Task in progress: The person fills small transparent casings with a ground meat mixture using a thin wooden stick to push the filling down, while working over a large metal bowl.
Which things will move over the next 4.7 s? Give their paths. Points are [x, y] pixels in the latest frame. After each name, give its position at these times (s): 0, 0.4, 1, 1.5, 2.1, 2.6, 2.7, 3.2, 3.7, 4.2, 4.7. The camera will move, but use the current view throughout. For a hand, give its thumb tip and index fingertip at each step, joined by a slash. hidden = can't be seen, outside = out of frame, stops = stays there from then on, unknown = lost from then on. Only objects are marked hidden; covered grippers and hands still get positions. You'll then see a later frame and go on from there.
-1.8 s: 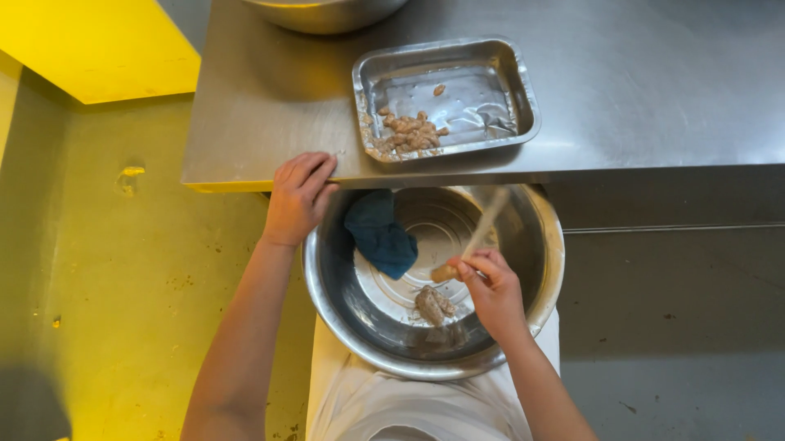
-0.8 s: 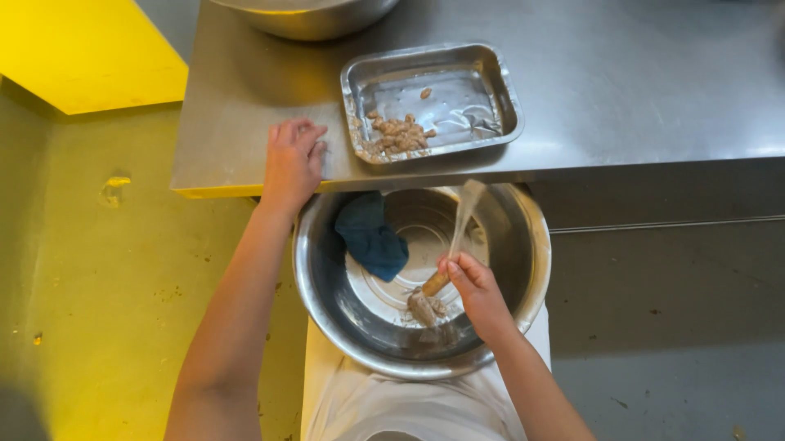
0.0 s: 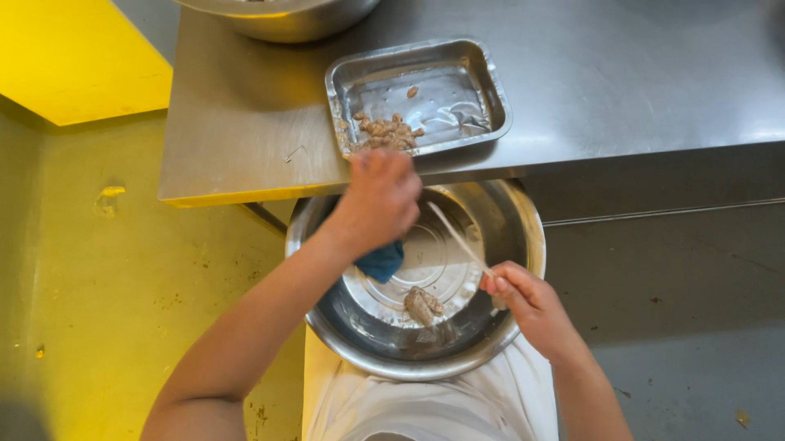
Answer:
small meat-filled transparent casing: [487, 272] [440, 255] [449, 280] [433, 268] [431, 309] [439, 306] [437, 297] [439, 269] [408, 222] hidden hidden
small meat-filled transparent casing: [418, 310] [418, 310] [418, 310] [418, 310] [418, 310] [418, 310] [418, 310] [418, 310] [418, 310] [417, 315] [417, 268]
blue cloth: [380, 258] [380, 258] [380, 258] [380, 258] [380, 258] [380, 258] [380, 258] [416, 247] [388, 243] [373, 244] [373, 244]
left hand: [412, 201]/[406, 187] [438, 264]/[439, 265] [471, 274]/[474, 275] [444, 271]/[443, 257] [427, 308]/[429, 302] [436, 282]/[436, 281] [432, 269]/[430, 266] [435, 266]/[430, 246] [387, 233]/[377, 203] [302, 125]/[296, 69] [422, 246]/[427, 234]
right hand: [496, 277]/[485, 294] [443, 271]/[445, 277] [445, 260]/[449, 253] [443, 269]/[444, 263] [433, 304]/[436, 296] [439, 291]/[430, 291] [439, 280]/[430, 281] [445, 260]/[436, 261] [425, 232]/[416, 237] [421, 311]/[414, 312] [421, 246]/[413, 248]

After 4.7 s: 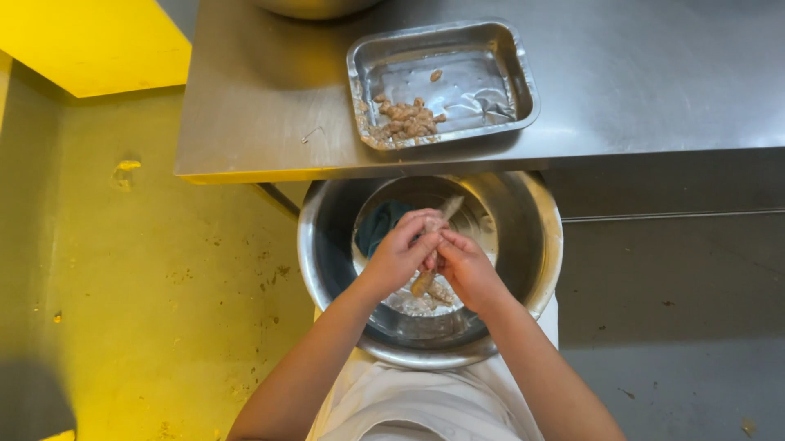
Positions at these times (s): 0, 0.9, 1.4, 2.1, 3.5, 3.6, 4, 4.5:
small meat-filled transparent casing: [430, 261] [413, 237] [475, 284] [497, 269] [439, 289] [432, 293] [431, 296] [434, 302]
left hand: [437, 238]/[442, 226] [439, 275]/[453, 253] [468, 281]/[462, 272] [360, 188]/[372, 132] [434, 284]/[438, 279] [429, 287]/[432, 284] [429, 295]/[432, 285] [428, 256]/[424, 254]
right hand: [435, 239]/[427, 240] [441, 269]/[436, 281] [481, 282]/[476, 295] [503, 265]/[485, 273] [443, 280]/[440, 279] [437, 285]/[434, 285] [434, 289]/[440, 280] [440, 279]/[433, 281]

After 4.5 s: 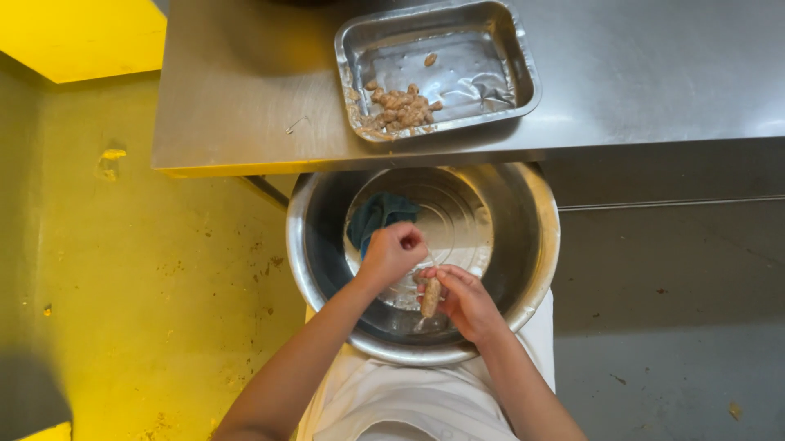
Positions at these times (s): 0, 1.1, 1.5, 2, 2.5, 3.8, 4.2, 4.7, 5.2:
small meat-filled transparent casing: [430, 294] [406, 244] [328, 138] hidden hidden hidden hidden hidden hidden
small meat-filled transparent casing: [434, 286] [434, 286] [422, 281] [426, 285] [445, 253] [466, 266] [561, 242] [466, 246] [454, 247]
blue cloth: [378, 219] [378, 219] [378, 219] [376, 249] [371, 242] stops
left hand: [425, 247]/[421, 245] [414, 264]/[406, 228] [348, 142]/[352, 102] [385, 292]/[391, 269] [452, 204]/[460, 209] [451, 267]/[447, 261] [430, 156]/[431, 139] [414, 224]/[408, 171] [449, 237]/[450, 260]
right hand: [436, 271]/[429, 273] [427, 244]/[421, 238] [408, 298]/[407, 295] [435, 286]/[435, 285] [451, 238]/[438, 224] [468, 265]/[459, 278] [564, 250]/[547, 261] [468, 248]/[451, 262] [446, 259]/[435, 261]

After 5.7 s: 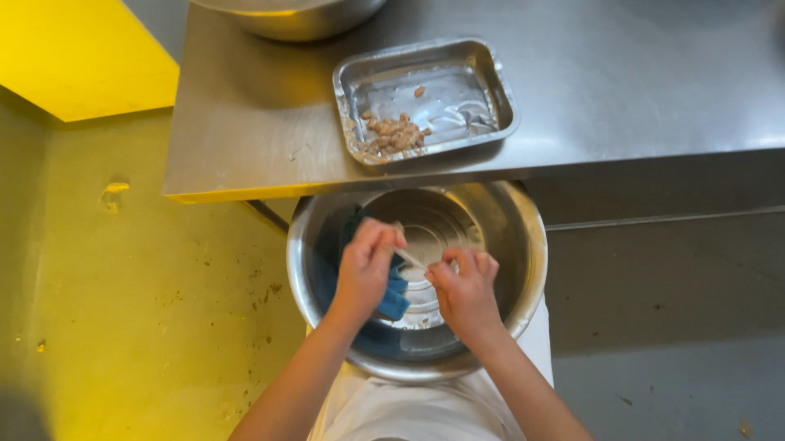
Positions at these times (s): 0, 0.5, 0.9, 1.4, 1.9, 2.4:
small meat-filled transparent casing: [420, 265] [420, 280] [429, 296] [427, 319] [433, 313] [431, 290]
blue cloth: [380, 279] [380, 279] [380, 279] [380, 279] [380, 279] [437, 304]
left hand: [393, 231]/[400, 248] [425, 251]/[429, 259] [422, 295]/[426, 293] [425, 322]/[426, 313] [425, 275]/[424, 271] [429, 298]/[432, 285]
right hand: [429, 275]/[433, 278] [431, 273]/[432, 265] [431, 297]/[429, 293] [428, 320]/[431, 311] [434, 287]/[427, 293] [425, 298]/[422, 305]

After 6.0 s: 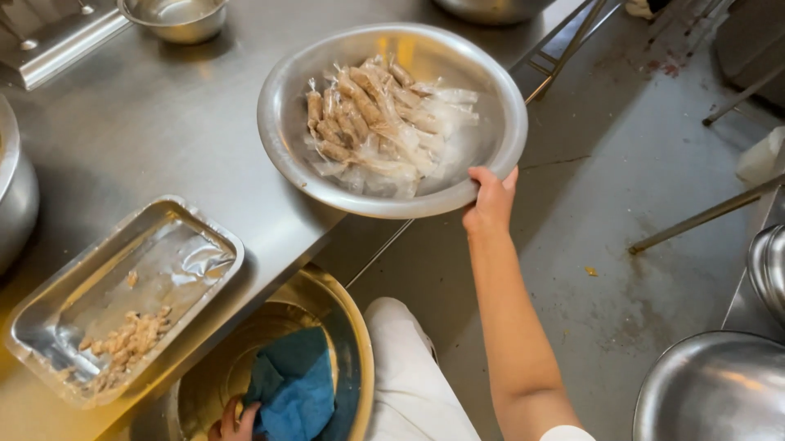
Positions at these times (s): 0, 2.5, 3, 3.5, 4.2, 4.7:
blue cloth: [292, 385] outside outside [207, 418] outside outside
wide shallow steel bowl: [392, 120] hidden [386, 31] outside hidden hidden
batch of filled transparent casings: [383, 126] [247, 391] stops
left hand: [245, 414]/[257, 401] outside/[333, 407] [276, 403]/[292, 380] outside/[219, 421] outside [244, 422]/[231, 397]

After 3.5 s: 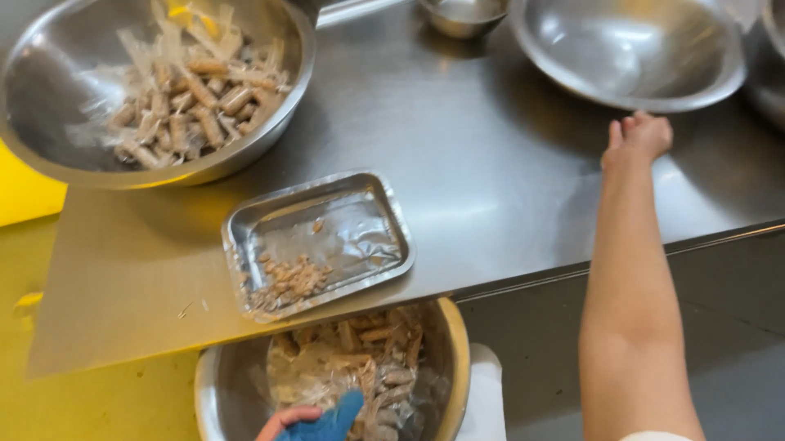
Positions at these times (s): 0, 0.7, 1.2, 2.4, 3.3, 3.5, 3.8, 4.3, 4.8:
small meat-filled transparent casing: hidden hidden [376, 379] [341, 437] [367, 422] [360, 435] [367, 430] outside outside
blue cloth: [326, 420] outside outside stops
left hand: [313, 432]/[316, 403] outside [337, 425]/[338, 393] [196, 351]/[199, 344] [273, 394]/[273, 392] outside [313, 415]/[313, 417] outside/[368, 426] outside/[373, 440]
right hand: [646, 121]/[645, 114] [397, 326]/[406, 297] [407, 373]/[393, 378] outside [385, 405]/[379, 398] [382, 404]/[377, 397] [382, 409]/[378, 404] [372, 420]/[364, 437] [370, 431]/outside

